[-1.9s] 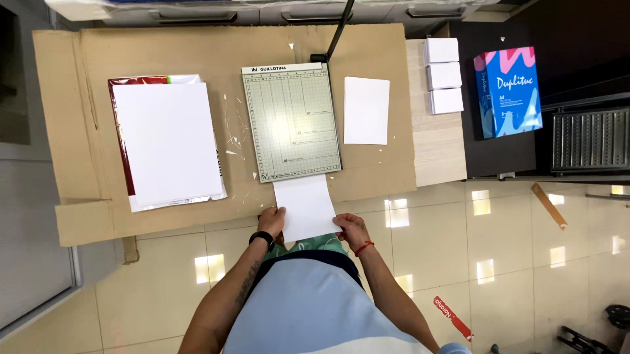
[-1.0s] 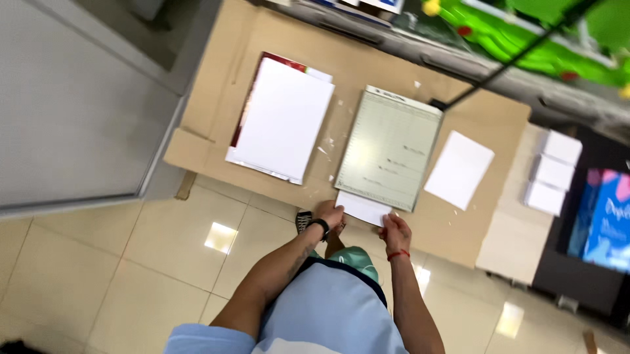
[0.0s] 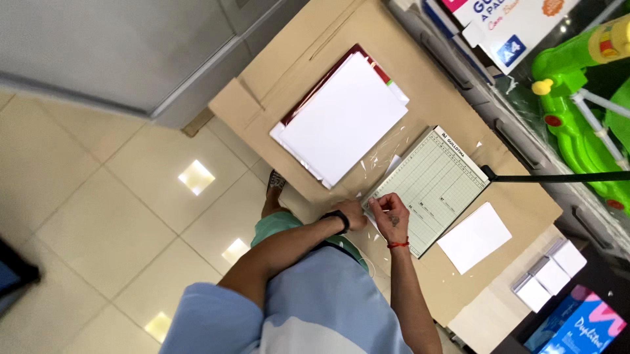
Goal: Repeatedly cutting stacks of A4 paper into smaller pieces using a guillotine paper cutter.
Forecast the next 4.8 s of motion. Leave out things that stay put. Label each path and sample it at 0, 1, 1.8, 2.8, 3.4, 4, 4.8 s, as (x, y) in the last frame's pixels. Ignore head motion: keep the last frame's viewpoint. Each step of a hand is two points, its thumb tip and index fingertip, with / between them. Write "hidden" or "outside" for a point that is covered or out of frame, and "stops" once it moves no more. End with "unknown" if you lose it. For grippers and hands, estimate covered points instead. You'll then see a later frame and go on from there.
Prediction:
white paper sheets: (343, 118) (352, 122) (355, 118) (391, 195) (449, 219) (434, 219) (445, 219)
left hand: (365, 214)/(357, 222) (278, 148)/(281, 141) (278, 147)/(281, 138) (362, 165)/(372, 145) (431, 205)/(431, 204) (430, 194)/(445, 177) (448, 209)/(458, 191)
right hand: (372, 200)/(381, 206) (304, 159)/(311, 141) (301, 155)/(310, 138) (433, 233)/(435, 231) (491, 253)/(496, 251) (462, 243)/(462, 249) (472, 237)/(472, 242)

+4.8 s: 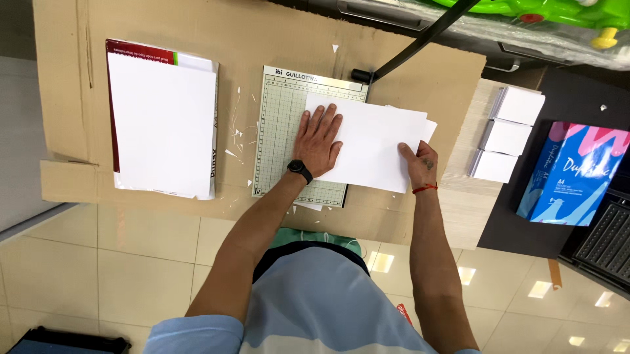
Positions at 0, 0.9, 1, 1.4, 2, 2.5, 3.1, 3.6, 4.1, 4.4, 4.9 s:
black guillotine blade lever: (423, 38) (423, 38) (423, 38) (423, 38) (423, 38) (423, 93) (359, 151) (356, 151) (425, 114) (467, 25) (455, 26)
white paper sheets: (362, 144) (361, 145) (360, 145) (355, 142) (353, 140) (359, 133) (353, 133) (335, 132) (341, 130) (345, 135) (371, 148)
left hand: (341, 142)/(342, 116) (344, 142)/(345, 116) (345, 143)/(345, 117) (344, 140)/(349, 116) (347, 138)/(357, 113) (353, 141)/(357, 108) (351, 151)/(359, 117) (354, 155)/(362, 119) (361, 150)/(368, 110) (368, 152)/(372, 110) (390, 165)/(395, 130)
right hand: (399, 146)/(403, 150) (398, 147)/(402, 150) (400, 150)/(403, 152) (389, 172)/(394, 179) (434, 77)/(450, 71) (463, 90)/(496, 104) (338, 224)/(342, 232) (337, 229)/(337, 235) (455, 155)/(418, 168) (505, 38)/(460, 48) (382, 170)/(382, 169)

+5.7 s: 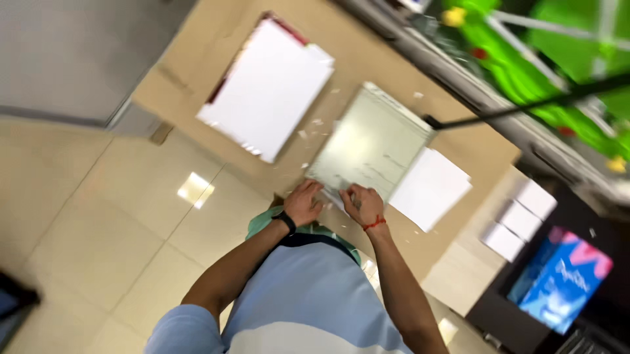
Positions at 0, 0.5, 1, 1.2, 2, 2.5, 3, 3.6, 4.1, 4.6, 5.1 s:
white paper sheets: (270, 90) (257, 81) (259, 79) (257, 79) (255, 76) (257, 75) (275, 95) (381, 181) (393, 185) (411, 182) (414, 181)
left hand: (323, 203)/(326, 187) (241, 171)/(238, 161) (235, 149)/(232, 140) (235, 143)/(233, 135) (235, 138)/(232, 130) (232, 134)/(231, 123) (253, 111)/(233, 80) (357, 152)/(360, 151) (364, 161)/(362, 132) (398, 174)/(405, 151) (401, 171)/(410, 148)
right hand: (340, 194)/(347, 199) (249, 145)/(253, 123) (252, 144)/(254, 120) (253, 144)/(254, 120) (240, 136)/(242, 113) (248, 130)/(246, 115) (323, 138)/(314, 131) (413, 215)/(419, 210) (421, 207)/(422, 209) (434, 199)/(434, 201) (434, 199)/(434, 200)

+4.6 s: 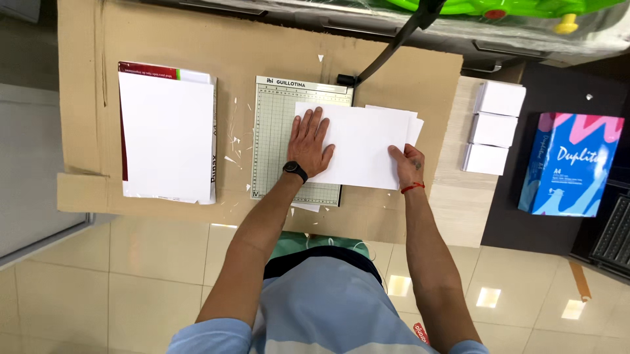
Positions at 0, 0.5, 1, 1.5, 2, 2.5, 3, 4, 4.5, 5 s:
black guillotine blade lever: (397, 41) (397, 41) (397, 41) (397, 41) (397, 41) (397, 41) (402, 29) (350, 146) (348, 147) (373, 107)
white paper sheets: (351, 146) (352, 145) (349, 145) (346, 145) (346, 143) (349, 138) (346, 135) (321, 132) stops
left hand: (333, 144)/(328, 118) (335, 140)/(331, 113) (335, 141)/(331, 113) (336, 141)/(331, 113) (337, 140)/(337, 113) (340, 138)/(341, 109) (339, 135)/(347, 113) (339, 144)/(345, 115) (339, 144)/(345, 112) (335, 142)/(340, 108)
right hand: (389, 148)/(391, 149) (389, 146)/(391, 147) (388, 146)/(390, 149) (387, 145)/(390, 149) (388, 146)/(391, 149) (386, 193)/(382, 200) outside (327, 227)/(330, 228) (327, 227)/(330, 230) (402, 120)/(363, 146)

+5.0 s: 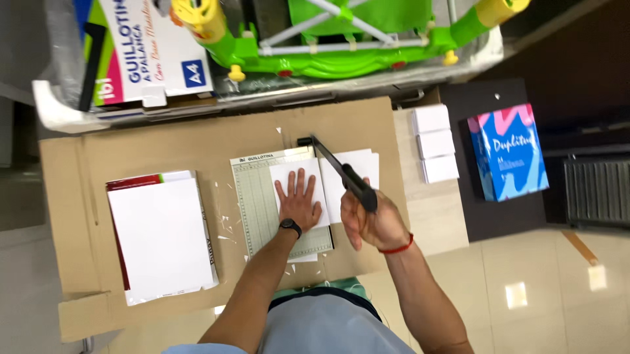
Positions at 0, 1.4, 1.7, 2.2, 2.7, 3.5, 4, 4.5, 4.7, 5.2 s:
black guillotine blade lever: (342, 171) (373, 89) stops
white paper sheets: (300, 195) (353, 193) (355, 194) (357, 184) stops
white paper sheets: (161, 238) (161, 238) (161, 238) (161, 238) (149, 244) (141, 249) (140, 246) stops
left hand: (318, 203)/(313, 174) (359, 216)/(349, 191) (346, 244)/(344, 223) (285, 273)/(278, 257) (218, 310)/(216, 298) (186, 301)/(179, 292) (188, 296)/(182, 288) (184, 298)/(179, 291) stops
right hand: (368, 178)/(345, 208) (379, 202)/(376, 204) (373, 224)/(380, 227) (274, 267)/(280, 262) (196, 288)/(183, 271) (186, 290)/(173, 273) (182, 292)/(170, 276) (190, 282)/(178, 271) (184, 287)/(176, 271) (189, 289)/(179, 271)

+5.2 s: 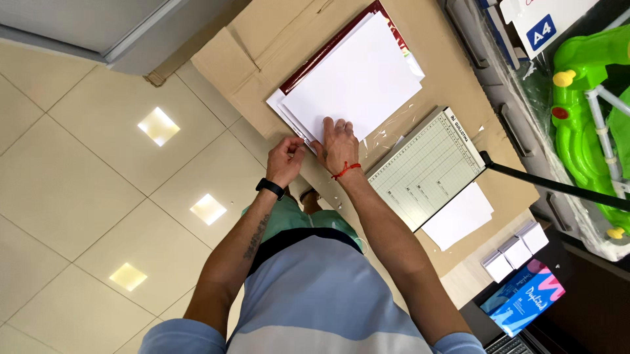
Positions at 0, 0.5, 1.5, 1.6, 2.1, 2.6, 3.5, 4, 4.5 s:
white paper sheets: (352, 82) (351, 82) (360, 89) (360, 87) (357, 81) (355, 81) (404, 114) (459, 219) (457, 213)
left hand: (303, 149)/(304, 142) (303, 149)/(304, 143) (306, 141)/(305, 127) (305, 142)/(302, 127) (305, 138)/(305, 126) (307, 133)/(306, 127) (349, 119)/(339, 84) (418, 182)/(434, 180) (442, 181)/(443, 179)
right hand: (312, 145)/(326, 126) (313, 145)/(326, 126) (312, 146)/(325, 118) (311, 148)/(325, 120) (317, 141)/(329, 122) (318, 141)/(331, 120) (433, 176)/(431, 171) (464, 237)/(473, 235) (460, 232)/(464, 230)

